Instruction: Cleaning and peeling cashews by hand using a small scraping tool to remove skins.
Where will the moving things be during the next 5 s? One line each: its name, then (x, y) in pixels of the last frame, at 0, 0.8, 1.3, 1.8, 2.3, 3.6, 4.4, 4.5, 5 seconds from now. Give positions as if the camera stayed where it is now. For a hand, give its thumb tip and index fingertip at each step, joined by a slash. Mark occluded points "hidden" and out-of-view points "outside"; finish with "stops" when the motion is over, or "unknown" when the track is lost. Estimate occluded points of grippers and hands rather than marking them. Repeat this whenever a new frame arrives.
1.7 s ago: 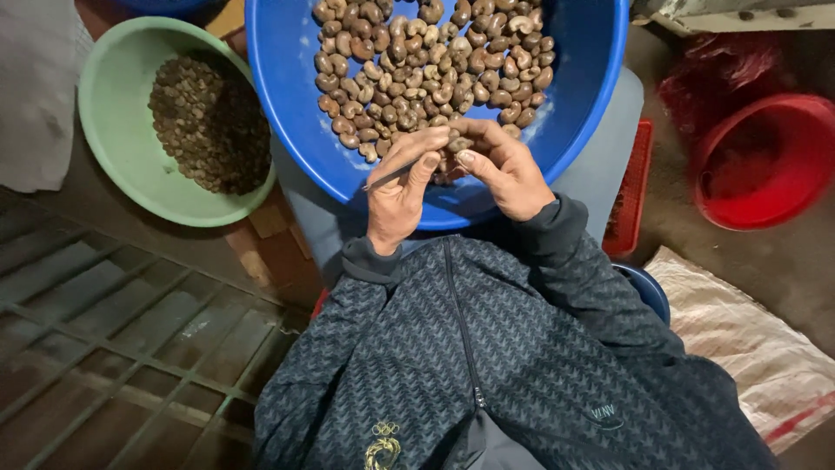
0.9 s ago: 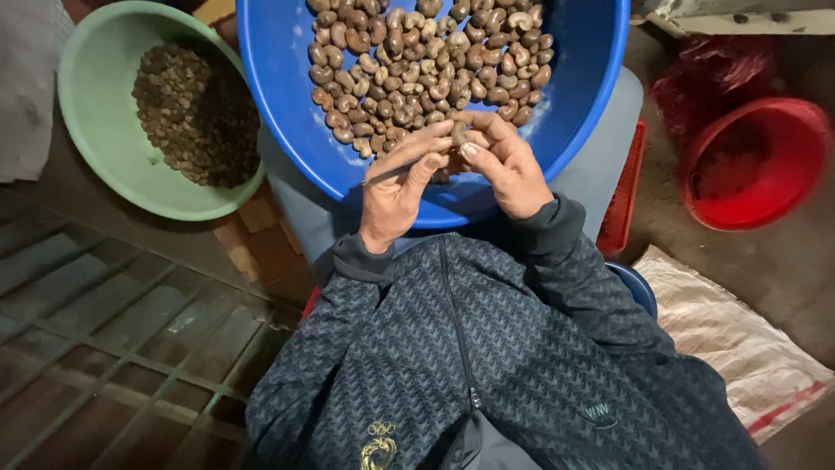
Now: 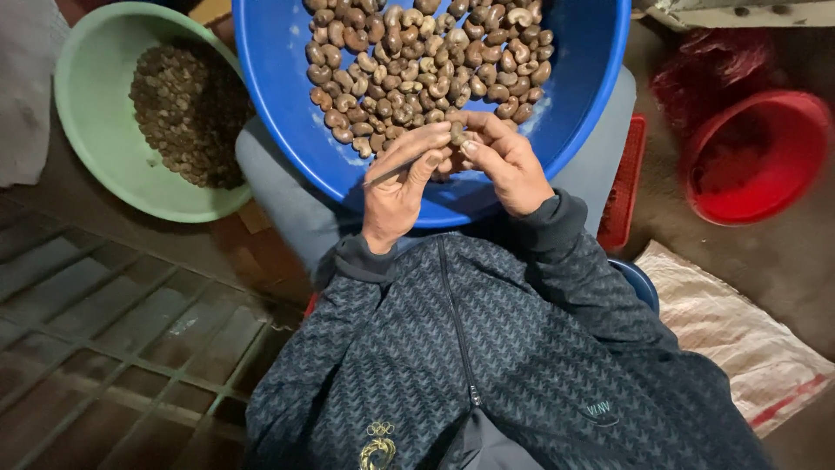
small dark scraping knife: (391, 171) (390, 167) (388, 167) (397, 149) (393, 147) (379, 154) (382, 166) stops
left hand: (430, 155)/(445, 136) (428, 150)/(444, 133) (425, 148)/(439, 135) (426, 141)/(430, 120) (417, 138)/(424, 121) (404, 144)/(411, 123) (417, 153)/(426, 132) stops
right hand: (467, 143)/(452, 117) (459, 149)/(450, 115) (456, 150)/(450, 115) (680, 153)/(680, 135) (609, 277)/(617, 263) (458, 139)/(457, 122) (446, 148)/(450, 108) (444, 152)/(443, 116) (448, 147)/(439, 115)

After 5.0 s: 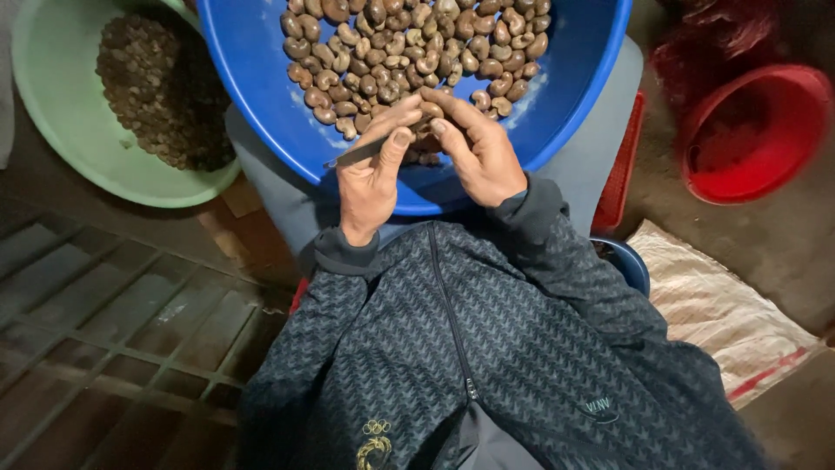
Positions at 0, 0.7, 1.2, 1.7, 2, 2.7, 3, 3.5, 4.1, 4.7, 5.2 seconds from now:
right hand: (438, 128)/(429, 93) (439, 130)/(431, 96) (442, 133)/(431, 94) (438, 135)/(432, 96) (436, 137)/(428, 93) (439, 135)/(434, 96) (438, 135)/(434, 96) (433, 140)/(433, 96) (428, 143)/(432, 101) (419, 138)/(434, 92) (425, 136)/(425, 95)

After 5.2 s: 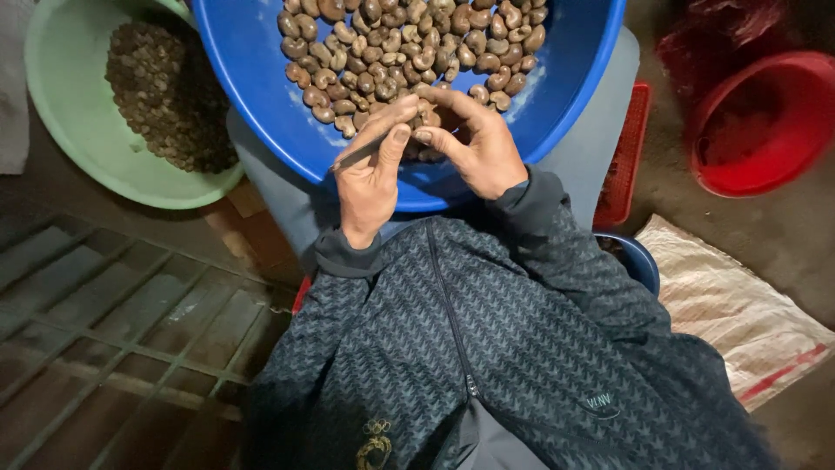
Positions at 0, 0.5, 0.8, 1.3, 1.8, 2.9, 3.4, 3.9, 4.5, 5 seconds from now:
small dark scraping knife: (367, 149) (367, 149) (360, 149) (369, 152) (369, 155) (367, 153) (348, 152) hidden hidden (358, 195)
left hand: (408, 131)/(413, 110) (410, 135)/(415, 114) (403, 133)/(411, 115) (411, 137)/(417, 112) (412, 141)/(421, 117) (408, 138)/(415, 116) (397, 131)/(404, 109) outside outside (415, 161)/(421, 127)
right hand: (422, 135)/(421, 94) (426, 137)/(420, 96) (431, 135)/(421, 97) (431, 134)/(419, 98) (436, 128)/(423, 91) (441, 129)/(421, 93) (495, 111)/(498, 66) (650, 221)/(657, 210) (647, 206)/(662, 195) (506, 77)/(508, 65)

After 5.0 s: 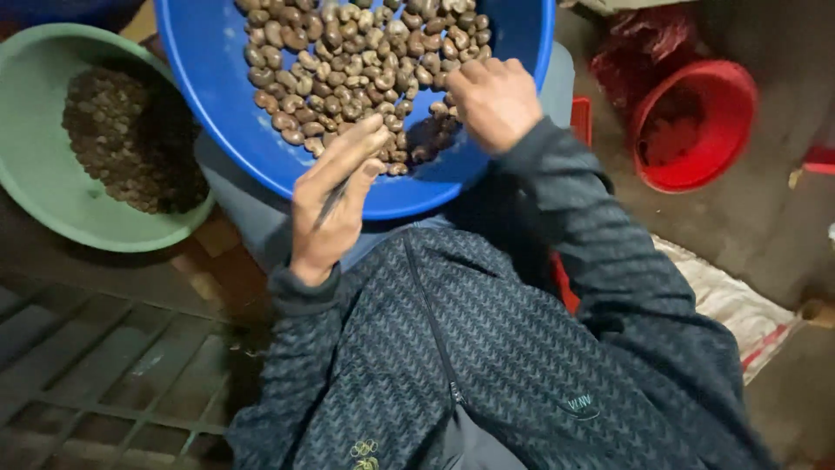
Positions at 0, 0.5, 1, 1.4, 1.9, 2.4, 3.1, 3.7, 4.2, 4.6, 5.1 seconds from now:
small dark scraping knife: (331, 202) (331, 159) (341, 164) (338, 160) (337, 162) (340, 163) (338, 162) stops
left hand: (383, 167)/(385, 135) (350, 143)/(357, 113) (366, 143)/(380, 119) (362, 142)/(378, 118) (366, 138)/(379, 117) (368, 136)/(381, 115) (367, 142)/(385, 124) (368, 143)/(385, 124) (363, 148)/(382, 130) (356, 144)/(371, 122) (365, 144)/(378, 123)
right hand: (460, 92)/(460, 81) (444, 101)/(450, 102) (398, 130)/(386, 115) (398, 133)/(394, 120) (397, 135)/(400, 121) (398, 135)/(397, 116) (399, 139)/(402, 119) (398, 140)/(404, 120) (400, 137)/(408, 124) (396, 142)/(401, 128) (384, 145)/(382, 138)

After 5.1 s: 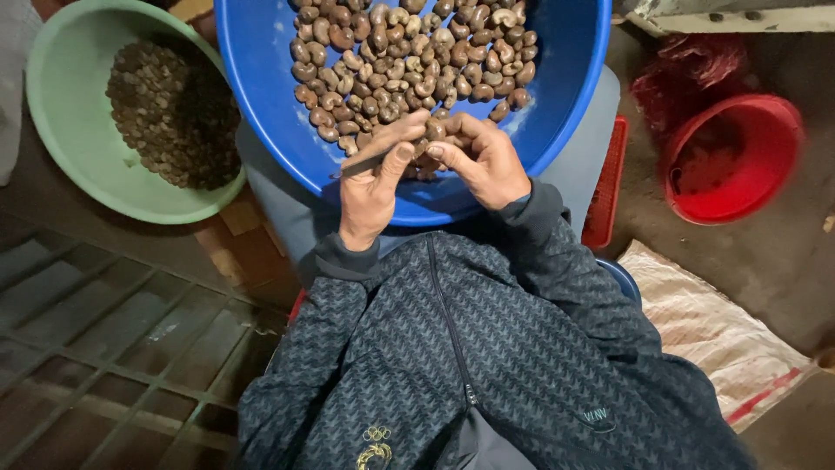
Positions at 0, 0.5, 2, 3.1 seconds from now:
small dark scraping knife: (370, 162) (379, 166) (387, 148) (381, 146)
right hand: (424, 148)/(422, 140) (440, 144)/(429, 142) (580, 234)/(584, 236) (549, 146)/(558, 131)

